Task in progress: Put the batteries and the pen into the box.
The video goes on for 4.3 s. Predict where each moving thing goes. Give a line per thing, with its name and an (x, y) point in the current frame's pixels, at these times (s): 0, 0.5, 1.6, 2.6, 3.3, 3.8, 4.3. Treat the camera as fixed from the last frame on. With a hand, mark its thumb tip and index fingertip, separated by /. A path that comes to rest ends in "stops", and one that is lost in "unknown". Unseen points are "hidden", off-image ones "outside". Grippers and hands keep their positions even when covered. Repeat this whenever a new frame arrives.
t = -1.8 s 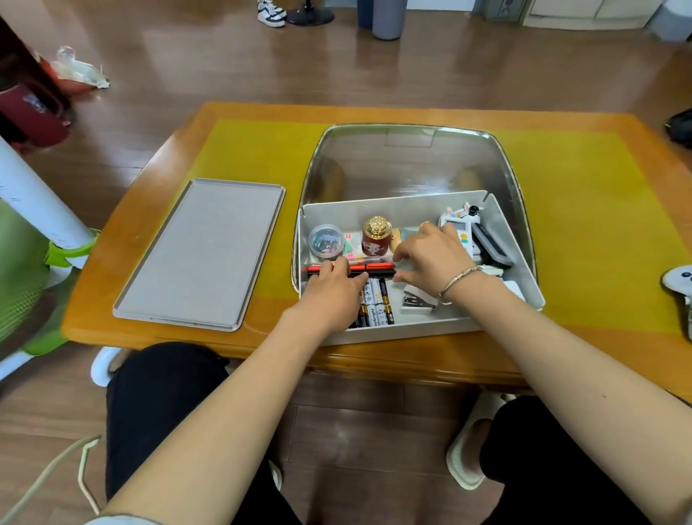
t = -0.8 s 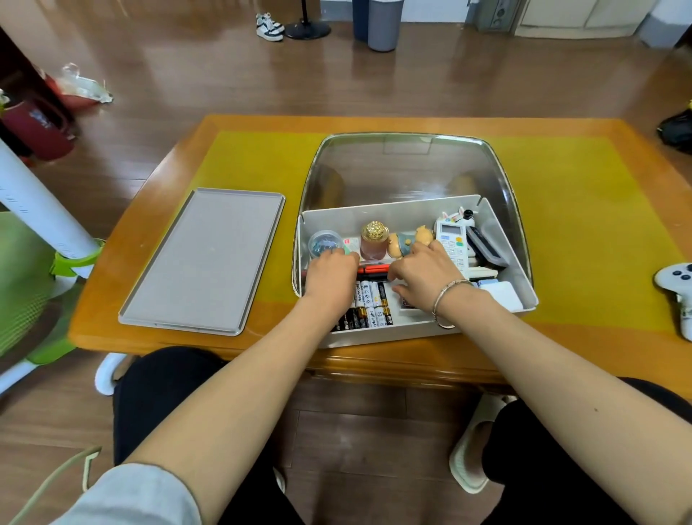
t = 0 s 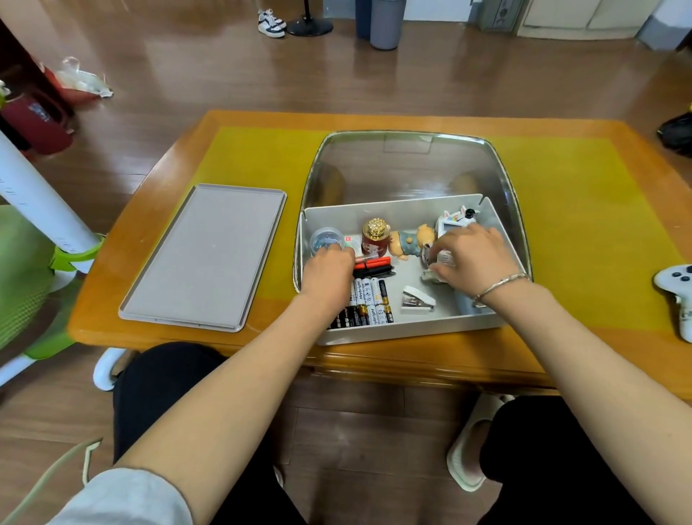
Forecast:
white remote control: (448, 231) (454, 239) (354, 252) (432, 284) (433, 289) (428, 291) (426, 293)
small white stapler: (417, 299) (417, 299) (405, 295) hidden hidden hidden (440, 270)
red pen: (367, 264) (372, 263) (351, 266) (351, 266) (351, 266) (351, 266) (365, 265)
black pen: (369, 272) (374, 271) (343, 277) (343, 277) (343, 277) (343, 277) (367, 273)
left hand: (344, 270)/(346, 253) (359, 258)/(354, 251) (345, 238)/(342, 235) (404, 280)/(398, 277) (426, 309)/(410, 280) (425, 308)/(408, 273) (338, 268)/(347, 258)
right hand: (431, 257)/(431, 247) (433, 253)/(469, 232) (399, 308)/(405, 286) (432, 266)/(438, 260) (432, 270)/(444, 263) (430, 273)/(445, 253) (430, 279)/(430, 254)

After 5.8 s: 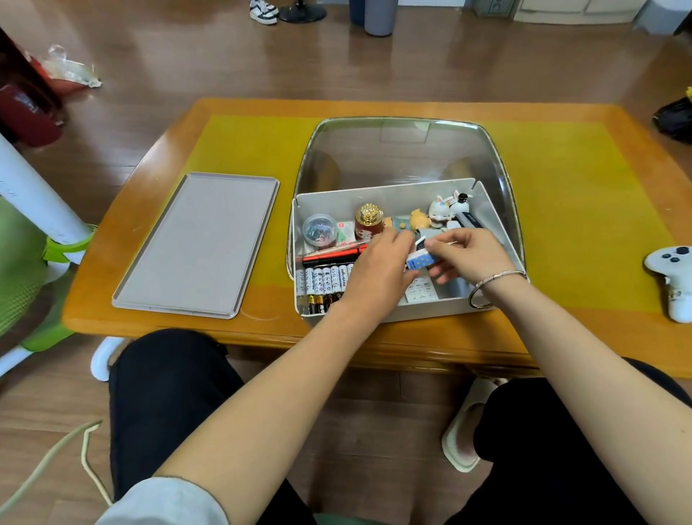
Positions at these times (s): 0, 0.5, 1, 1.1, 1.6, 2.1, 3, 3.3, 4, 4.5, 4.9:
small white stapler: (423, 254) (448, 266) (442, 286) stops
cream rectangular gadget: hidden (435, 255) (435, 255) (435, 255) (435, 255) (435, 255) (435, 255) (452, 254) (438, 235) (404, 230) (399, 237)
slim black and gray case: (469, 221) (469, 221) (469, 221) (469, 221) (469, 221) (469, 221) (478, 224) (486, 236) stops
left hand: (418, 271)/(409, 250) (445, 327)/(425, 283) (443, 323)/(415, 288) (442, 320)/(415, 287) (436, 314)/(411, 281) (436, 317)/(418, 284) (433, 313)/(420, 279) (434, 313)/(420, 282) (446, 284)/(417, 284) (392, 234)/(393, 221) (387, 243)/(391, 218)
right hand: (424, 244)/(424, 248) (447, 252)/(455, 253) (433, 269)/(442, 270) (433, 276)/(440, 271) (431, 289)/(437, 273) (440, 291)/(444, 272) (483, 238)/(477, 228) (456, 266)/(450, 240) (440, 243)/(441, 231) (425, 238)/(410, 220) (423, 222)/(412, 195)

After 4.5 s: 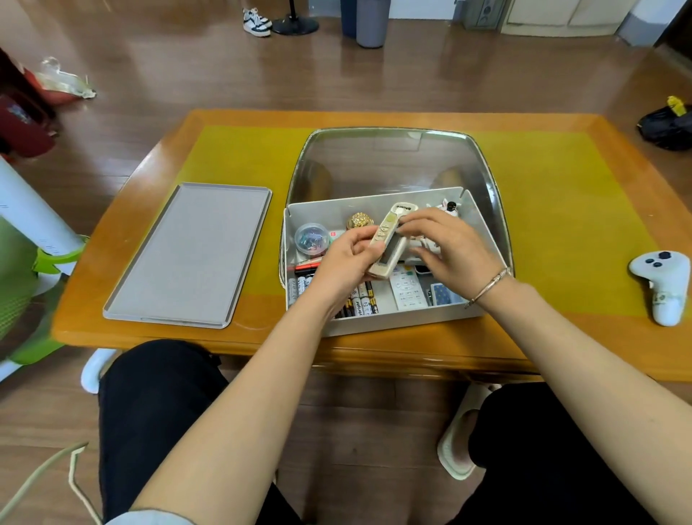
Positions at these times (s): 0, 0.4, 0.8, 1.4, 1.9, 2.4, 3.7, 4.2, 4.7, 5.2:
cream rectangular gadget: (390, 239) (386, 247) (385, 232) (367, 274) (383, 283) (380, 283) (377, 285) (377, 285) (386, 280) (386, 280)
red pen: (308, 265) (308, 265) (308, 265) (308, 265) (308, 265) (308, 265) (353, 257) (351, 258) stops
black pen: (307, 272) (307, 272) (307, 272) (307, 272) (307, 272) (307, 272) (351, 265) (350, 266) (350, 252) (352, 255)
left hand: (382, 242)/(383, 230) (377, 251)/(380, 227) (363, 228)/(359, 232) (365, 251)/(353, 271) (378, 267)/(363, 276) (376, 279)/(364, 290) (318, 262)/(328, 257) (325, 268)/(326, 254) (320, 252)/(325, 244) (331, 253)/(323, 248)
right hand: (414, 246)/(399, 229) (412, 230)/(400, 204) (416, 236)/(422, 224) (412, 284)/(400, 281) (415, 281)/(397, 277) (417, 283)/(393, 281) (411, 284)/(376, 270) (406, 272)/(375, 263) (397, 265)/(379, 259) (397, 264)/(383, 258)

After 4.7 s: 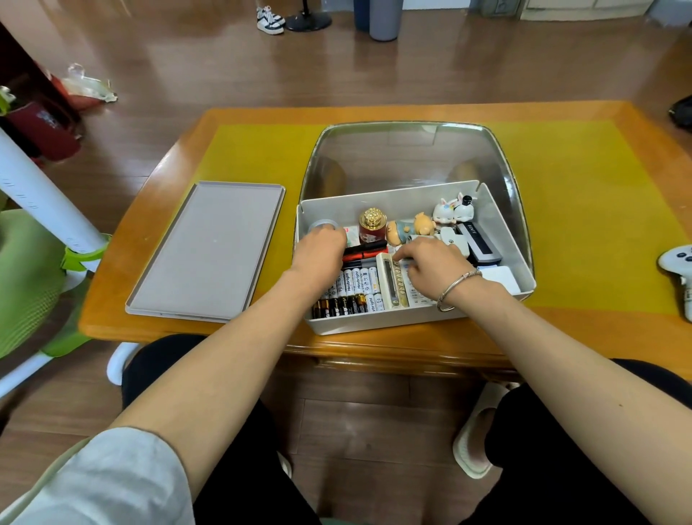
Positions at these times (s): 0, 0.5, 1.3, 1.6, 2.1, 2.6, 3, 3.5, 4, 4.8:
gray folding handheld fan: (446, 238) (446, 238) (434, 244) (434, 246) (478, 197) (525, 187) (533, 193) (476, 209) (450, 244) (468, 232)
slim black and gray case: (478, 242) (478, 242) (478, 242) (478, 242) (478, 242) (481, 244) (481, 242) (408, 216) (396, 249) (458, 242)
black pen: (362, 248) (364, 251) (376, 249) (347, 255) stops
left hand: (333, 248)/(338, 240) (344, 249)/(336, 244) (367, 238)/(358, 234) (391, 246)/(379, 237) (402, 245)/(398, 233) (465, 243)/(479, 232) (478, 244)/(489, 243) (396, 226)/(408, 221) (381, 254)/(392, 252) (436, 252)/(430, 230)
right hand: (411, 261)/(392, 255) (411, 260)/(396, 253) (452, 255)/(445, 231) (441, 264)/(439, 230) (462, 230)/(477, 199) (496, 219)/(520, 195) (500, 222)/(525, 199) (465, 240)/(476, 207) (468, 248)/(451, 230) (470, 248)/(465, 232)

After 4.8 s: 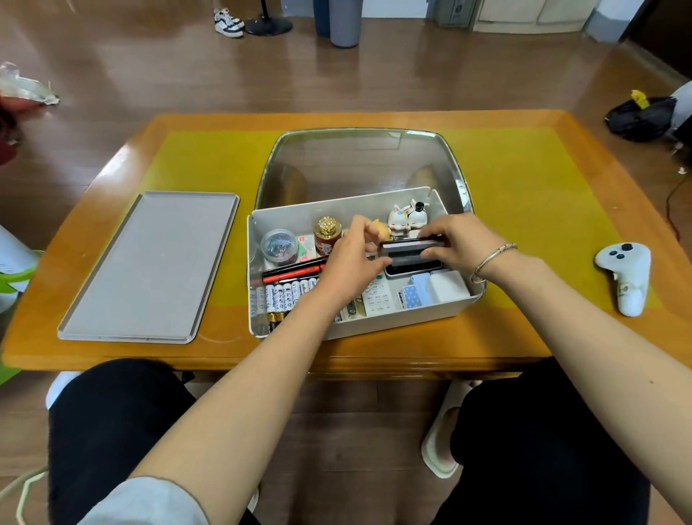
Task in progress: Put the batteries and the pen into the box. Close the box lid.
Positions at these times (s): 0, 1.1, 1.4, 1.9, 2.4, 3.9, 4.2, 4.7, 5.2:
gray folding handheld fan: (416, 235) (416, 235) (413, 249) (411, 250) (412, 246) (408, 252) stops
slim black and gray case: (412, 248) (412, 269) stops
gray box lid: (155, 265) (155, 265) (155, 265) (155, 265) (155, 265) (150, 266) (152, 268) (165, 216) (266, 88)
left hand: (390, 260)/(382, 238) (395, 257)/(392, 234) (398, 258)/(395, 237) (386, 234)/(384, 249) (386, 258)/(395, 238) (215, 283)/(209, 263) (217, 284)/(208, 253) (178, 221)/(182, 196) (201, 62)/(222, 56)
right hand: (422, 254)/(418, 239) (437, 251)/(424, 256) (444, 239)/(425, 242) (427, 253)/(413, 233) (427, 251)/(412, 228) (405, 262)/(419, 240) (405, 262)/(418, 242) (406, 265)/(417, 242) (409, 196)/(428, 165)

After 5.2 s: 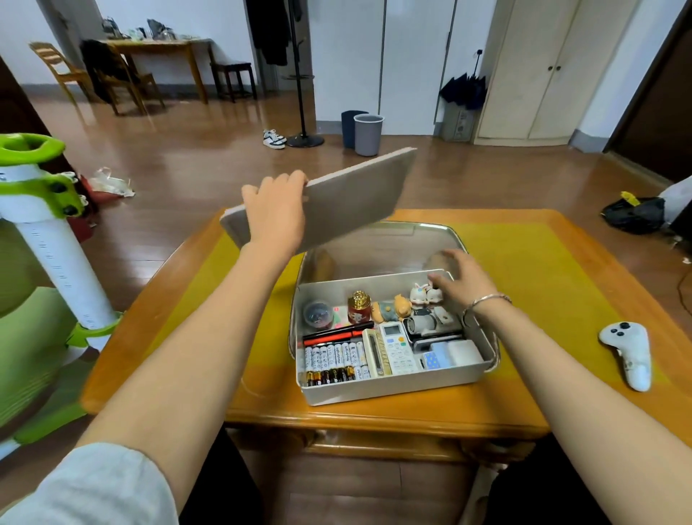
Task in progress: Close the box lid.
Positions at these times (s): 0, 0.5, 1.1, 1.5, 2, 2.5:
gray box lid: (327, 201) (375, 234) (380, 297) (382, 322) stops
left hand: (290, 188)/(301, 183) (333, 179)/(336, 164) (296, 287)/(279, 285) (302, 317)/(285, 316) (302, 317)/(287, 316) (309, 320)/(289, 317)
right hand: (427, 275)/(441, 252) (471, 227)/(463, 247) (466, 285)/(469, 299) (466, 307)/(465, 309) (465, 308)/(467, 304) (468, 311)/(468, 303)

